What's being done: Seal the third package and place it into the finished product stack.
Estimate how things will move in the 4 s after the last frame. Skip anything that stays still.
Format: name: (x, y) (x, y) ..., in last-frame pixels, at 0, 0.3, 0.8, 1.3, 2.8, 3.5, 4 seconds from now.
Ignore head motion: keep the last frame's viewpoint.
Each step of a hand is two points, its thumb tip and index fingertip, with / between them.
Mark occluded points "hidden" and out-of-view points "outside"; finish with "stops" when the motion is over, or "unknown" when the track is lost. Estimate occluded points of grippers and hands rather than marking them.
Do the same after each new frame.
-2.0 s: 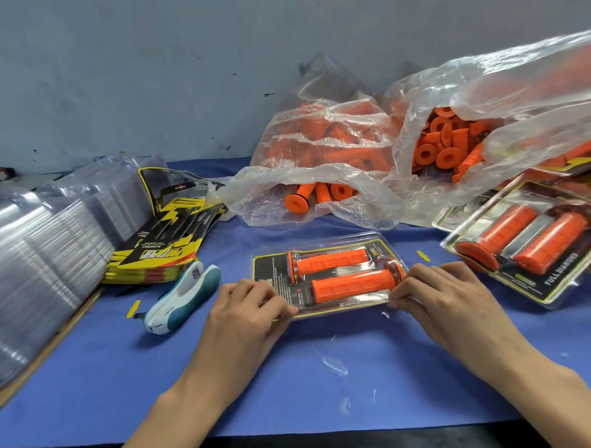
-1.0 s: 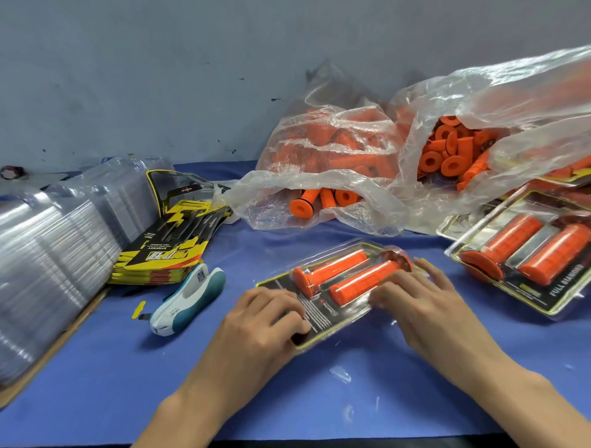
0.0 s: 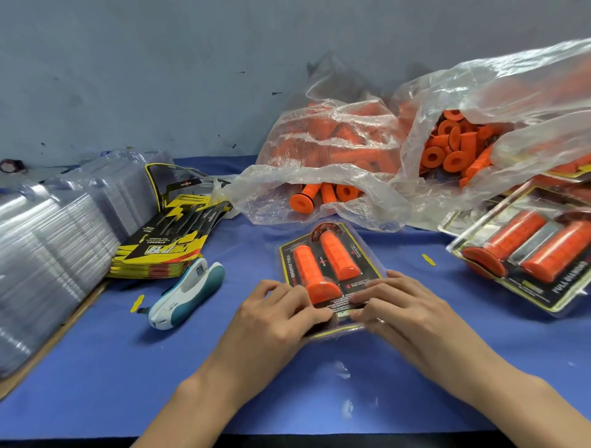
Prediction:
blister pack of orange grips: (331, 277) (322, 278) (332, 276) (351, 275) (367, 288) (368, 284) (372, 280)
left hand: (320, 309)/(322, 310) (315, 310)/(317, 313) (312, 297)/(307, 302) (299, 297)/(294, 299) (298, 309)/(304, 304) (294, 300)/(299, 296) (287, 292)/(287, 283)
right hand: (362, 318)/(361, 321) (368, 321)/(363, 317) (386, 323)/(388, 322) (398, 305)/(393, 307) (384, 320)/(378, 322) (365, 328)/(361, 329) (358, 318)/(345, 318)

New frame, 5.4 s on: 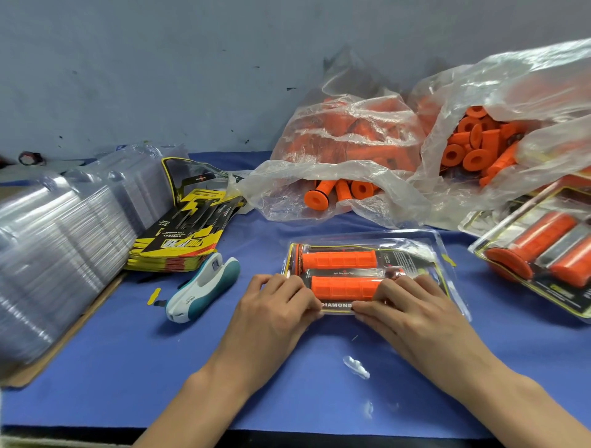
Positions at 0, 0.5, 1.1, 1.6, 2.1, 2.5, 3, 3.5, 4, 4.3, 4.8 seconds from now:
blister pack of orange grips: (368, 275) (360, 270) (349, 271) (355, 269) (318, 278) (330, 275) stops
left hand: (319, 308)/(313, 309) (327, 312)/(317, 322) (320, 318)/(330, 318) (322, 314)/(315, 315) (367, 317)/(359, 321) (310, 297)/(304, 299) (288, 292)/(283, 296) (331, 303)/(323, 307) (338, 313)/(327, 308) (322, 306)/(316, 306) (233, 279)/(212, 260)
right hand: (362, 307)/(361, 306) (380, 307)/(362, 303) (353, 348)/(356, 327) (393, 317)/(391, 318) (362, 338)/(366, 302) (389, 316)/(399, 317) (367, 313)/(361, 308) (364, 314)/(363, 312) stops

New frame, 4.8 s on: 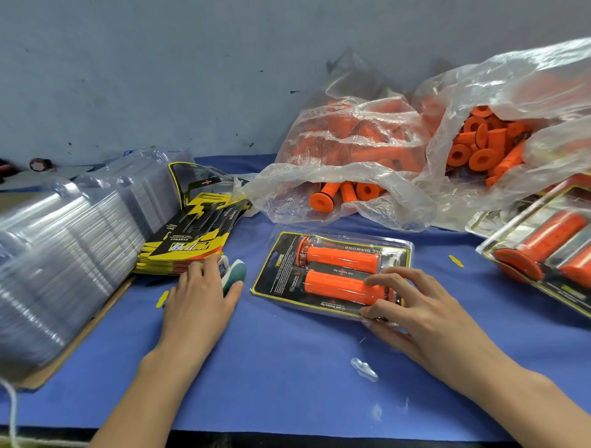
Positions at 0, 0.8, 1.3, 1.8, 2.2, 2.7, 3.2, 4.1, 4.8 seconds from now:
blister pack of orange grips: (334, 274) (335, 272) (334, 272) (337, 274) (338, 273) (338, 273) (336, 269) (362, 265) (390, 285)
teal and white stapler: (211, 285) (319, 350) (336, 334) (342, 340) (343, 341) (345, 344) (330, 339) (197, 302) (197, 302)
left hand: (239, 282)/(219, 263) (338, 304)/(345, 344) (355, 286)/(365, 325) (359, 295)/(373, 332) (360, 294)/(374, 328) (361, 296)/(372, 332) (354, 293)/(360, 330) (331, 299)/(340, 297) (345, 316)/(359, 312)
right hand: (369, 316)/(371, 317) (369, 317)/(372, 314) (368, 313)/(371, 313) (369, 318)/(373, 309) (372, 320)/(379, 321) (363, 317)/(354, 284) (365, 317)/(359, 278) (402, 307)/(392, 293) (377, 316)/(372, 312)

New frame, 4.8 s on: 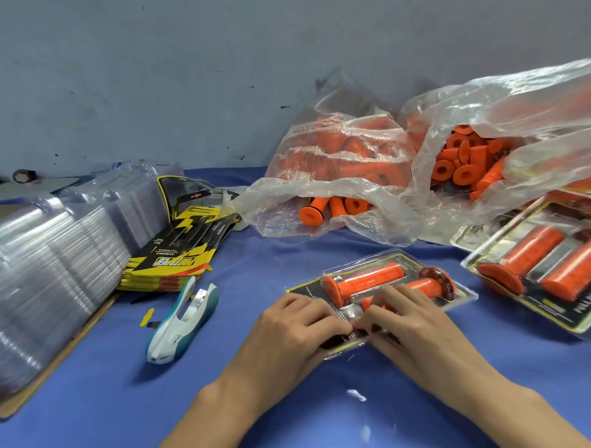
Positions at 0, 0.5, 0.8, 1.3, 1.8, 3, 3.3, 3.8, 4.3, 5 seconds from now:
blister pack of orange grips: (377, 301) (379, 301) (379, 301) (374, 289) (372, 288) (338, 286) (353, 273) (381, 281) (381, 284) (319, 280)
left hand: (333, 334)/(346, 329) (301, 323)/(318, 305) (303, 318)/(316, 301) (321, 331)/(327, 325) (331, 337)/(318, 334) (282, 273)/(294, 285) (302, 290)/(310, 296) (315, 302)/(329, 340) (310, 316)/(315, 341) (246, 296)/(245, 324)
right hand: (365, 333)/(360, 328) (366, 334)/(365, 333) (370, 337)/(366, 331) (349, 328)/(349, 326) (342, 330)/(344, 328) (373, 345)/(368, 345) (392, 308)/(385, 287) (339, 322)/(332, 322) (342, 320)/(344, 323) (385, 301)/(389, 309)

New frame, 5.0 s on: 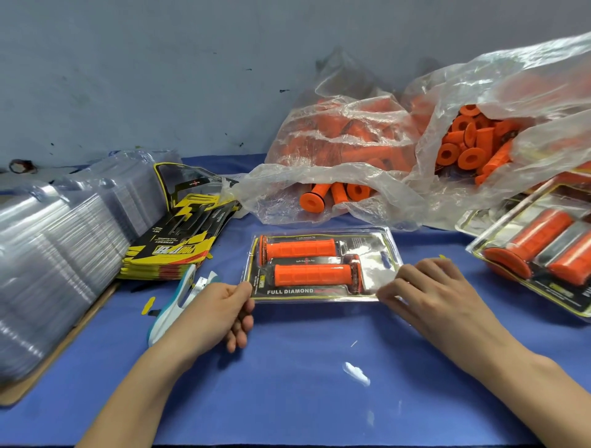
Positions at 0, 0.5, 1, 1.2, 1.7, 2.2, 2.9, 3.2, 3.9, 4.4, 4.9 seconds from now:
teal and white stapler: (182, 303) (182, 303) (182, 303) (182, 303) (182, 303) (188, 300) (252, 343) (317, 347) (331, 333) stops
left hand: (247, 283)/(246, 311) (259, 272)/(275, 289) (333, 297)/(349, 310) (333, 299)/(350, 307) (309, 273)/(317, 314) (215, 284)/(189, 276) (280, 290)/(290, 332) (340, 293)/(345, 349) (357, 283)/(361, 328) (360, 279)/(369, 321) (358, 284)/(367, 321)
right hand: (389, 287)/(392, 295) (387, 292)/(387, 293) (367, 303)/(368, 304) (366, 301)/(367, 302) (369, 303)/(366, 304) (369, 305)/(365, 307) (369, 302)/(363, 302) (367, 303)/(363, 303) (366, 310)/(377, 311) (366, 312)/(376, 316) (362, 307)/(353, 277)

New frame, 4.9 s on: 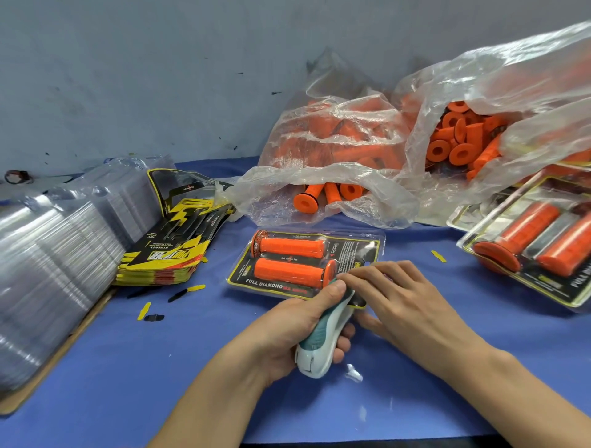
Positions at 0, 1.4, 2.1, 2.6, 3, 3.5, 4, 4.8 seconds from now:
blister pack of orange grips: (308, 265) (313, 277) (332, 292) (339, 280) (375, 263) (372, 264) (373, 266) (379, 270)
teal and white stapler: (325, 330) (188, 307) stops
left hand: (349, 282)/(360, 318) (284, 276)/(300, 286) (294, 240)/(295, 242) (355, 314)/(364, 302) (318, 296)/(317, 297) (307, 296)/(303, 298) (321, 313)/(307, 304) (300, 276)/(303, 292)
right hand: (355, 305)/(345, 276) (321, 340)/(319, 322) (377, 270)/(371, 277) (385, 275)/(377, 279) (410, 273)/(398, 270) (417, 275)/(409, 292) (342, 312)/(336, 305) (343, 315)/(339, 311)

